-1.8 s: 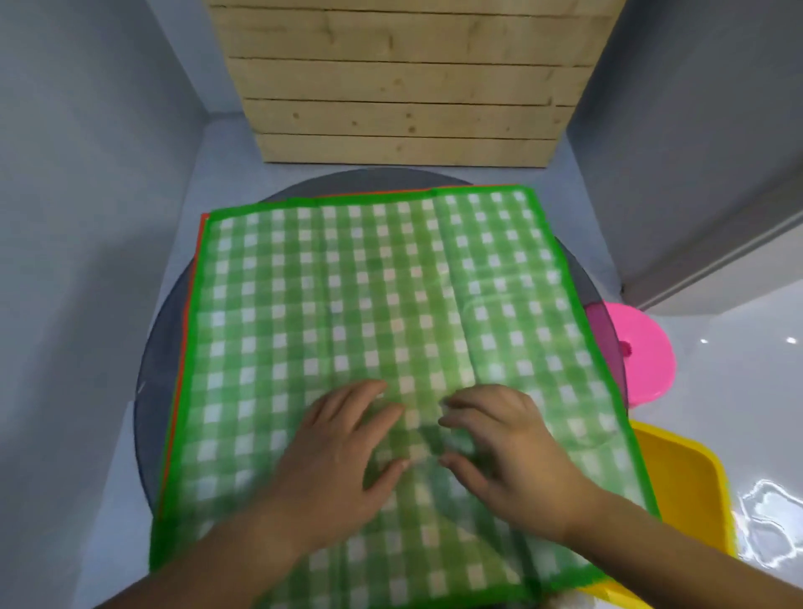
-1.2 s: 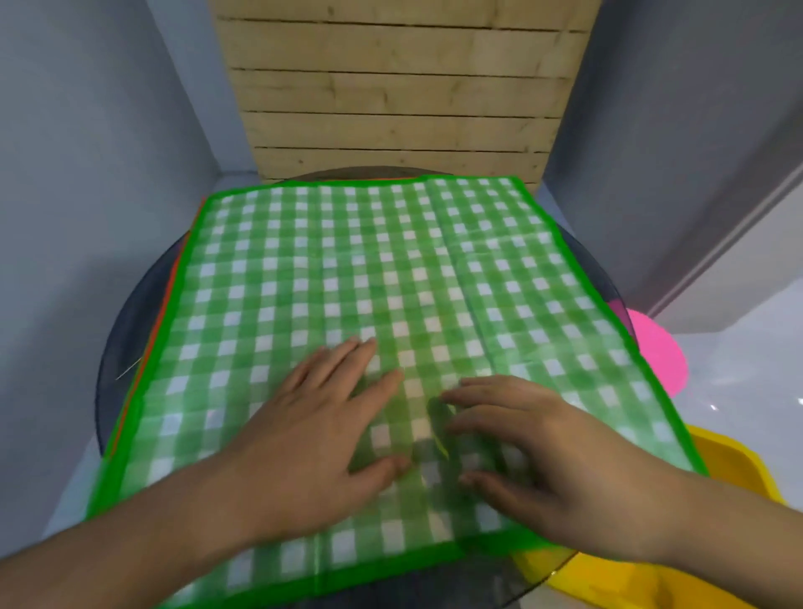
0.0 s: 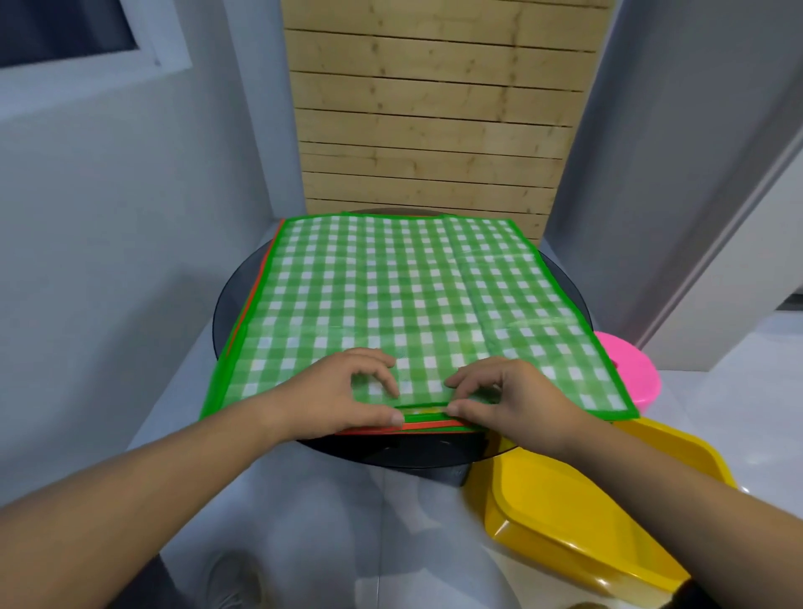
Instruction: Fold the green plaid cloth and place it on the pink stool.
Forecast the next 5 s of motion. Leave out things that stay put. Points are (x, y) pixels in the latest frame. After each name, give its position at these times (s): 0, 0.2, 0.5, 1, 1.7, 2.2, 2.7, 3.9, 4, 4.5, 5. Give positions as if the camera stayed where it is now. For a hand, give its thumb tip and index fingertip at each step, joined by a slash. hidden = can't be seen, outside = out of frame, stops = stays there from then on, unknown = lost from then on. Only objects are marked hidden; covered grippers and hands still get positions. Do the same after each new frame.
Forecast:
green plaid cloth: (408, 305) (408, 301) (409, 300) (418, 299) (407, 286) (403, 285) (392, 291) (418, 277) (420, 277) (413, 305) (410, 309)
left hand: (405, 423)/(402, 397) (396, 408)/(390, 404) (395, 406)/(383, 405) (378, 305)/(367, 303) (374, 276)/(367, 282) (367, 277)/(365, 280) (370, 277)/(370, 279) (380, 241)/(370, 222) (386, 251)/(374, 222) (408, 349)/(404, 308) (402, 353)/(400, 313)
right hand: (446, 412)/(453, 408) (454, 399)/(452, 400) (474, 394)/(468, 394) (479, 296)/(485, 301) (449, 279)/(455, 285) (443, 273)/(458, 278) (418, 227)/(430, 226) (441, 210)/(449, 218) (444, 231)/(450, 237) (458, 345)/(462, 345) (456, 354)/(458, 357)

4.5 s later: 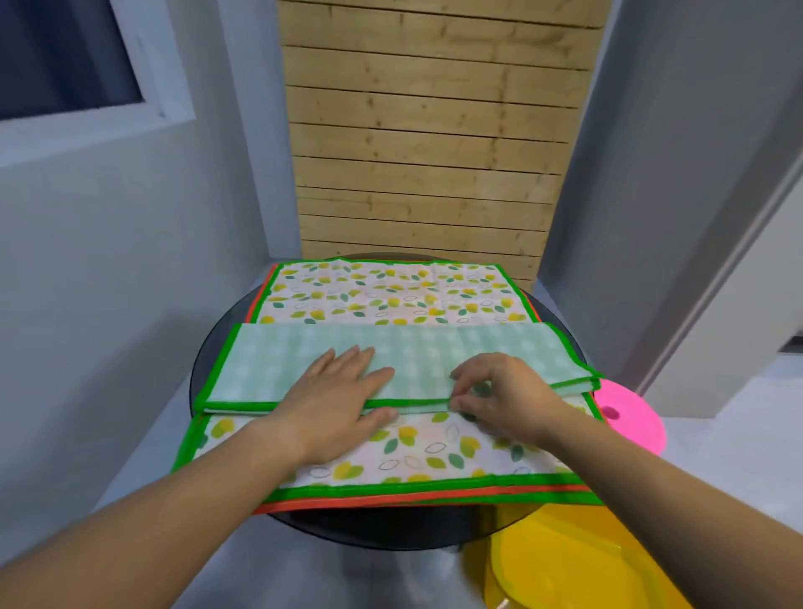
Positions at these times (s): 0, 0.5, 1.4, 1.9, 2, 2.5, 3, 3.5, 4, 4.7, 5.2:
green plaid cloth: (401, 362) (399, 365) (382, 392) (401, 376) (402, 374) (402, 383) (401, 386) (400, 387) (396, 376) (388, 333) (397, 353)
left hand: (396, 408)/(394, 361) (390, 412)/(390, 367) (351, 348)/(334, 351) (384, 376)/(366, 323) (395, 395)/(388, 347) (413, 471)/(409, 402) (412, 476)/(411, 404) (412, 474)/(410, 404) (343, 346)/(376, 376) (350, 373)/(339, 383) (363, 400)/(346, 365)
right hand: (450, 403)/(455, 403) (449, 412)/(450, 416) (472, 379)/(468, 379) (440, 404)/(448, 396) (438, 417)/(444, 402) (453, 464)/(449, 402) (461, 563)/(463, 504) (461, 556)/(465, 507) (452, 447)/(451, 440) (436, 299)/(456, 305) (441, 398)/(443, 367)

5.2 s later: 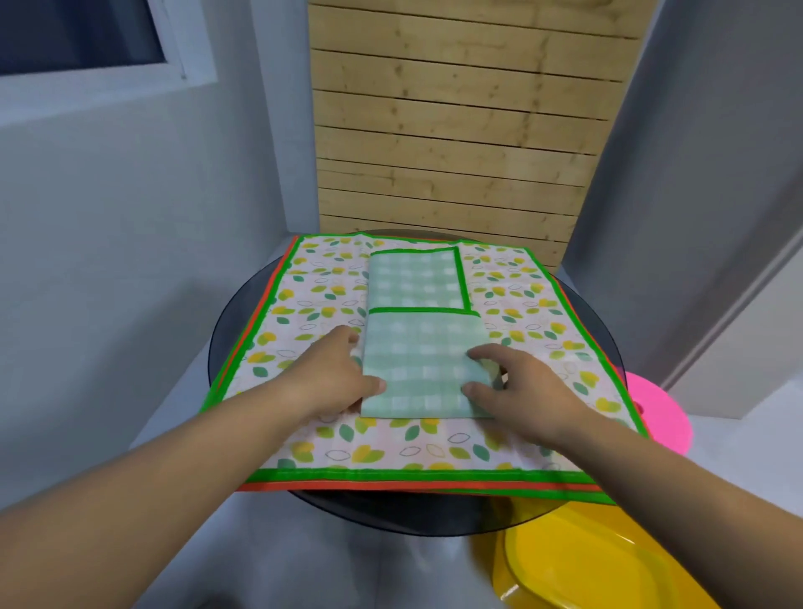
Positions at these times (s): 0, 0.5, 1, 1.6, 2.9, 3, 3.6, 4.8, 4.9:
green plaid cloth: (422, 333) (421, 328) (422, 332) (421, 331) (447, 313) (447, 310) (434, 329) stops
left hand: (385, 379)/(368, 342) (411, 394)/(387, 346) (388, 396)/(381, 349) (413, 417)/(407, 352) (387, 342)/(394, 335) (387, 348)/(393, 338) (391, 349)/(383, 346) (395, 353)/(394, 328) (390, 354)/(394, 329)
right hand: (466, 382)/(468, 350) (426, 395)/(461, 364) (487, 396)/(484, 364) (462, 422)/(464, 387) (482, 347)/(478, 336) (479, 349)/(478, 334) (477, 359)/(478, 335) (468, 362)/(484, 339) (474, 365)/(481, 339)

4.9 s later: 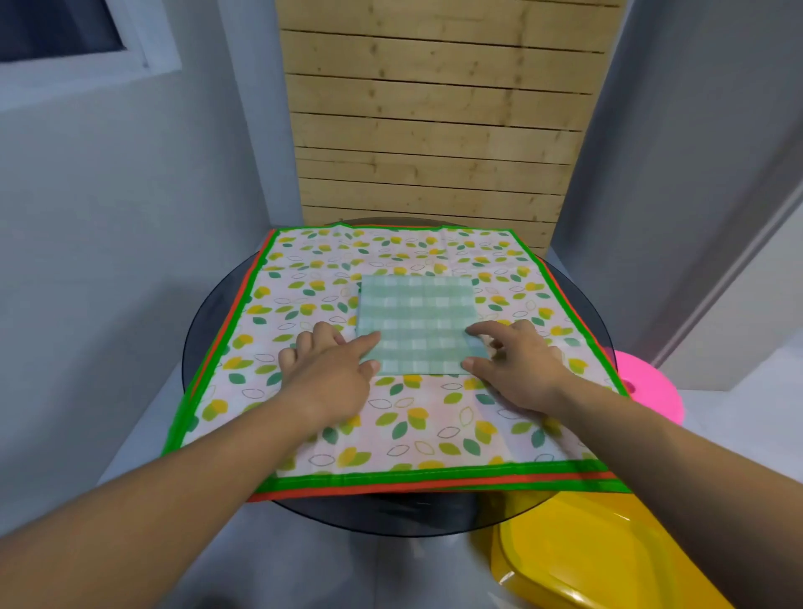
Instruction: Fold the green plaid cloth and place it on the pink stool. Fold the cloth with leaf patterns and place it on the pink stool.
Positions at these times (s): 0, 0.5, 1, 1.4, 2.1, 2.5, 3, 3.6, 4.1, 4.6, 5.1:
green plaid cloth: (419, 324) (419, 321) (424, 320) (540, 292) (785, 442) (660, 390) (633, 381) (648, 381) stops
leaf-patterned cloth: (412, 387) (412, 387) (412, 387) (412, 387) (412, 387) (412, 387) (412, 387) (412, 387) (412, 387) (408, 330) (401, 334)
left hand: (373, 348)/(377, 322) (379, 305)/(358, 290) (369, 314)/(371, 305) (463, 297)/(490, 272) (716, 444)/(708, 413) (630, 401)/(613, 376) (620, 390)/(594, 369) (676, 395)/(654, 380) (691, 372)/(674, 341) (414, 498)/(411, 419) (389, 492)/(395, 442)
right hand: (461, 356)/(467, 328) (479, 304)/(485, 294) (472, 317)/(478, 290) (598, 294)/(595, 270) outside (704, 404)/(707, 387) (655, 382)/(662, 378) (752, 399)/(751, 392) (793, 348)/(768, 350) (445, 482)/(441, 438) (437, 480)/(437, 456)

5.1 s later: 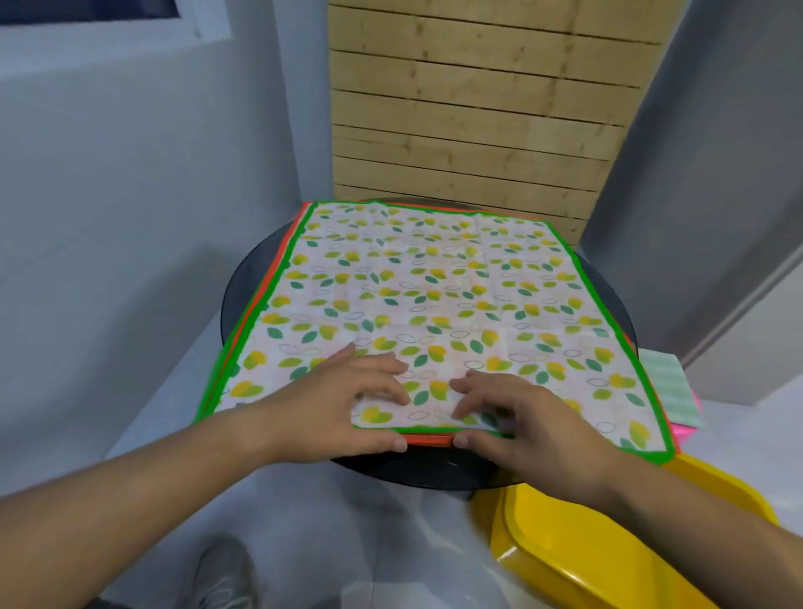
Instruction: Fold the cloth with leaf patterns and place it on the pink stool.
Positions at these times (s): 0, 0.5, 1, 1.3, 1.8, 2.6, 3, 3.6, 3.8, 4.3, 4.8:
leaf-patterned cloth: (427, 308) (431, 295) (450, 278) (451, 283) (443, 290) (439, 282) (431, 274) (429, 273) (438, 270) (421, 271) (426, 274)
left hand: (407, 445)/(415, 403) (401, 400)/(392, 400) (408, 261)/(393, 263) (414, 202)/(406, 208) (410, 244)/(404, 251) (399, 258)/(408, 240) (389, 306)/(379, 276) (323, 316)/(318, 256) (387, 301)/(410, 263) (424, 307)/(413, 275) (421, 283)/(410, 277)
right hand: (454, 440)/(454, 419) (470, 401)/(473, 408) (511, 261)/(510, 276) (497, 220)/(495, 224) (470, 258)/(474, 263) (416, 308)/(424, 282) (414, 311)/(425, 282) (411, 311)/(425, 283) (412, 311)/(427, 283) (511, 321)/(524, 290) (521, 288)/(531, 289)

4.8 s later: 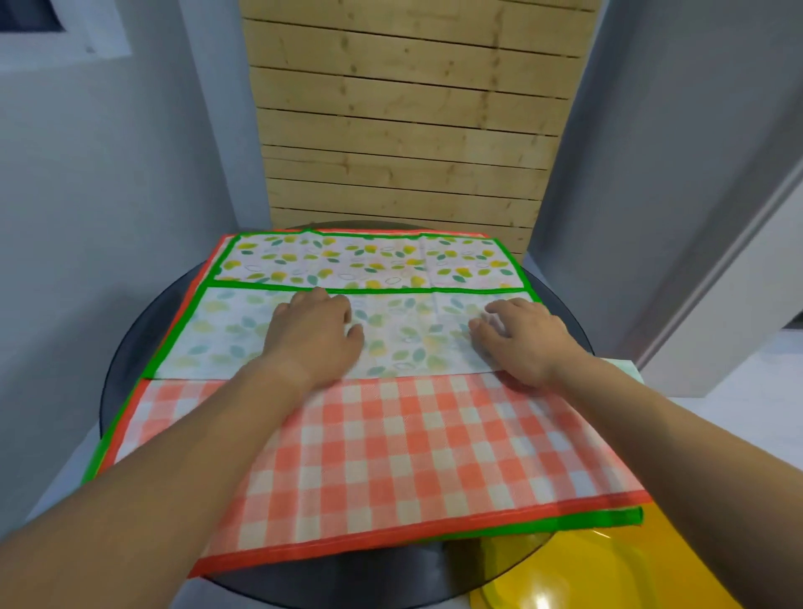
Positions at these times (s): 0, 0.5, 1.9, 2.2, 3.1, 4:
leaf-patterned cloth: (376, 299) (355, 298) (396, 309) (379, 328) (371, 332) (370, 332)
left hand: (360, 324)/(348, 317) (370, 308)/(361, 282) (389, 334)/(389, 328) (370, 373)/(378, 337) (354, 375)/(363, 347) (352, 379)/(356, 376)
right hand: (473, 320)/(484, 316) (402, 240)/(411, 234) (444, 318)/(444, 316) (444, 375)/(448, 374) (448, 374)/(447, 375) (398, 326)/(398, 308)

